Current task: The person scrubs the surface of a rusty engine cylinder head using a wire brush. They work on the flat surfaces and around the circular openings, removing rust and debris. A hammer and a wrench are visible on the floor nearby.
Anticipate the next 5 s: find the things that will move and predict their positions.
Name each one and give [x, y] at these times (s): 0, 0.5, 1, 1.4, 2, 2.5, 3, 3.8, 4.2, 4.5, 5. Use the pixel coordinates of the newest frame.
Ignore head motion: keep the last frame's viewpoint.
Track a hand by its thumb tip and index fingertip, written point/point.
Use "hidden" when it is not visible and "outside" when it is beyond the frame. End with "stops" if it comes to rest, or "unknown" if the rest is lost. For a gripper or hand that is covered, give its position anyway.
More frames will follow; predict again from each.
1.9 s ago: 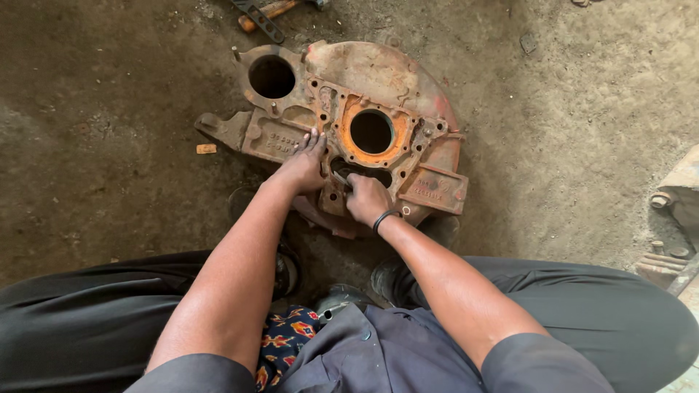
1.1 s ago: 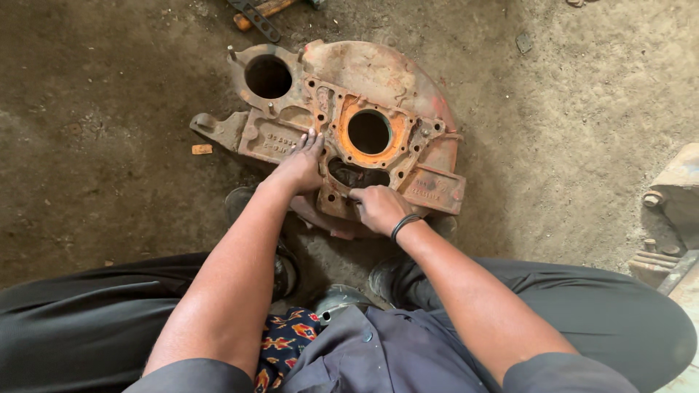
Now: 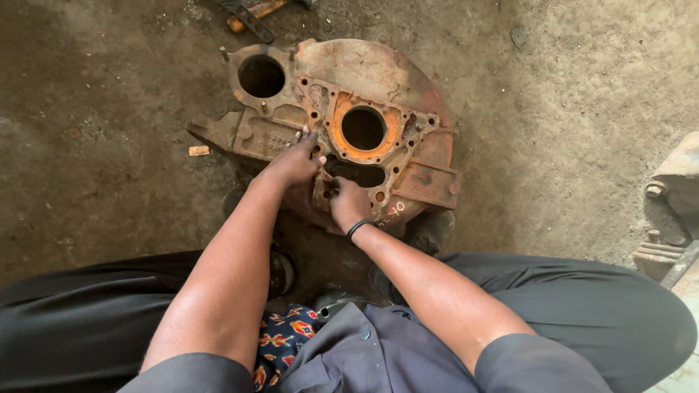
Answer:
small flat metal scraper: [330, 180] [329, 180] [330, 179] [328, 179] [325, 174] [326, 175] [326, 175] [331, 167] [323, 163] [332, 153] [337, 170]
left hand: [323, 160]/[311, 130] [323, 155]/[311, 130] [323, 151]/[311, 129] [325, 151]/[312, 131] [325, 151]/[311, 131] [325, 151]/[311, 133] [324, 150]/[311, 133] [323, 152]/[310, 135] [321, 149]/[311, 136] [321, 149]/[312, 134] [310, 147]/[307, 137]
right hand: [336, 192]/[329, 180] [334, 194]/[330, 185] [339, 190]/[332, 177] [336, 190]/[331, 174] [333, 179]/[327, 169] [335, 186]/[328, 168] [335, 188]/[330, 170] [325, 175]/[333, 169] [318, 161]/[322, 163] [335, 144]/[338, 153] [346, 180]/[342, 168]

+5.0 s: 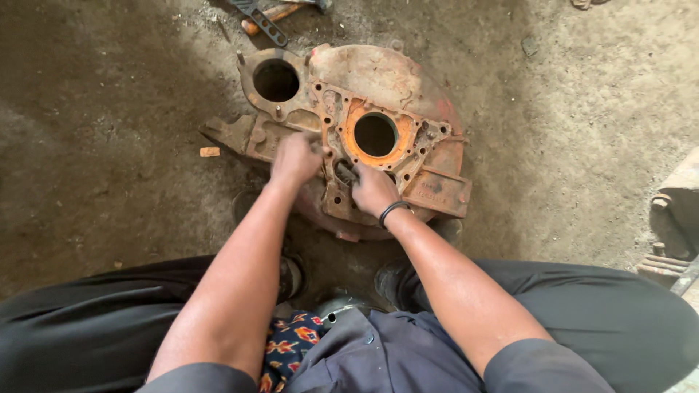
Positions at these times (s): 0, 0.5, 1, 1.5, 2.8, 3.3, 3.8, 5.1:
small flat metal scraper: [348, 171] [357, 174] [359, 174] [343, 166] [349, 180] [339, 169] [332, 166] [341, 164]
left hand: [322, 147]/[319, 137] [332, 174]/[326, 174] [315, 143]/[309, 144] [309, 186]/[295, 132] [311, 172]/[295, 133] [326, 182]/[301, 132] [324, 184]/[302, 134] [328, 190]/[303, 134]
right hand: [357, 181]/[353, 169] [366, 180]/[365, 176] [367, 181]/[367, 177] [345, 160]/[349, 161] [352, 181]/[355, 179] [348, 177]/[339, 153] [335, 172]/[329, 161] [348, 168]/[336, 156]

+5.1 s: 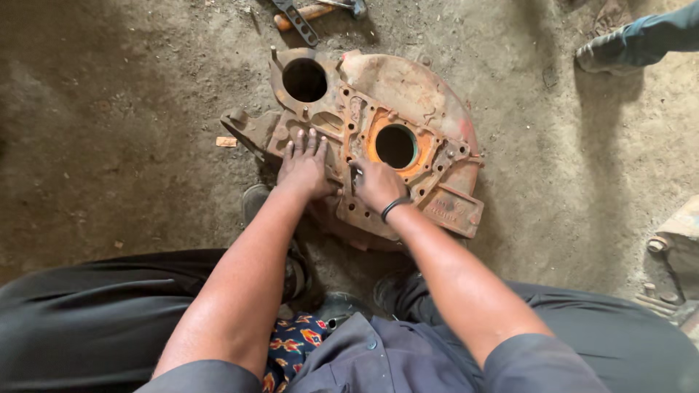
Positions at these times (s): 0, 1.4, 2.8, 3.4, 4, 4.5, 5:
small flat metal scraper: [356, 171] [353, 157] [353, 148] [363, 152] [359, 163] [351, 171] [350, 170]
right hand: [363, 176]/[352, 164] [353, 159]/[353, 153] [348, 158]/[352, 158] [363, 155]/[369, 151] [365, 173]/[357, 158] [355, 176]/[348, 166] [355, 173]/[346, 163]

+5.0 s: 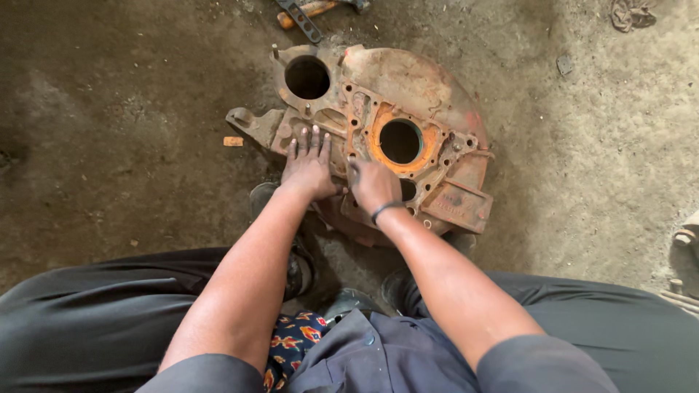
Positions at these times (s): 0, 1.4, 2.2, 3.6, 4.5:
small flat metal scraper: [352, 167] [352, 163] [350, 162] [352, 183] [355, 178]
right hand: [356, 170]/[348, 161] [357, 167]/[347, 157] [355, 164]/[348, 159] [355, 186]/[351, 177] [363, 184]/[355, 174]

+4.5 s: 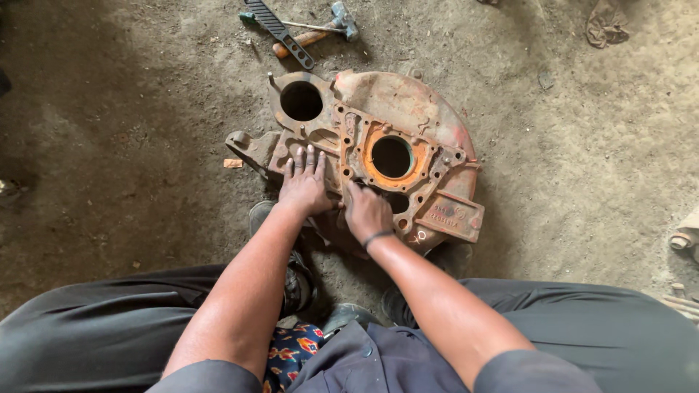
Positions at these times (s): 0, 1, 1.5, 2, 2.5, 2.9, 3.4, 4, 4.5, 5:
small flat metal scraper: [348, 191] [353, 180] [349, 183] [351, 187] [356, 184] [356, 190] [357, 177] [349, 176] [353, 177] [347, 177]
right hand: [356, 196]/[349, 187] [360, 180]/[350, 175] [353, 188]/[347, 175] [353, 188]/[348, 177] [358, 183]/[353, 175] [357, 190]/[354, 181] [359, 176]/[353, 173] [356, 177]/[345, 168] [363, 181]/[350, 177] [352, 178]/[344, 171]

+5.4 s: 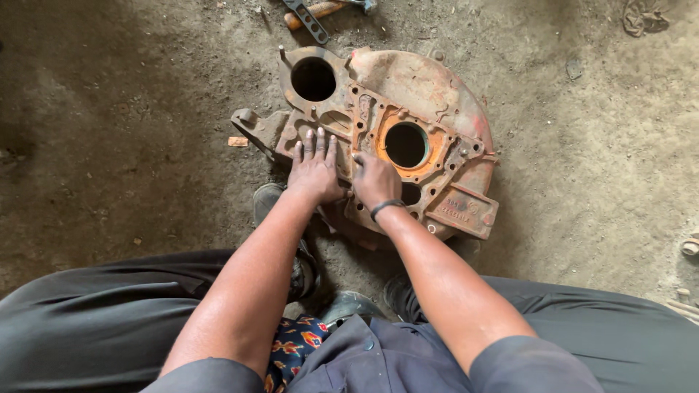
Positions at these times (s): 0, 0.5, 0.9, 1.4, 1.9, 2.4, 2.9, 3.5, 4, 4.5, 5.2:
small flat metal scraper: [357, 164] [359, 151] [359, 156] [359, 159] [358, 144] [360, 153] [360, 152] [359, 147] [361, 158] [358, 141] [359, 146]
right hand: [364, 167]/[354, 157] [364, 152]/[356, 143] [362, 155]/[355, 149] [364, 162]/[355, 152] [363, 147]/[355, 138] [364, 157]/[353, 147] [363, 150]/[357, 144] [365, 151]/[355, 144] [363, 160]/[358, 151] [364, 141]/[356, 133] [365, 146]/[355, 142]

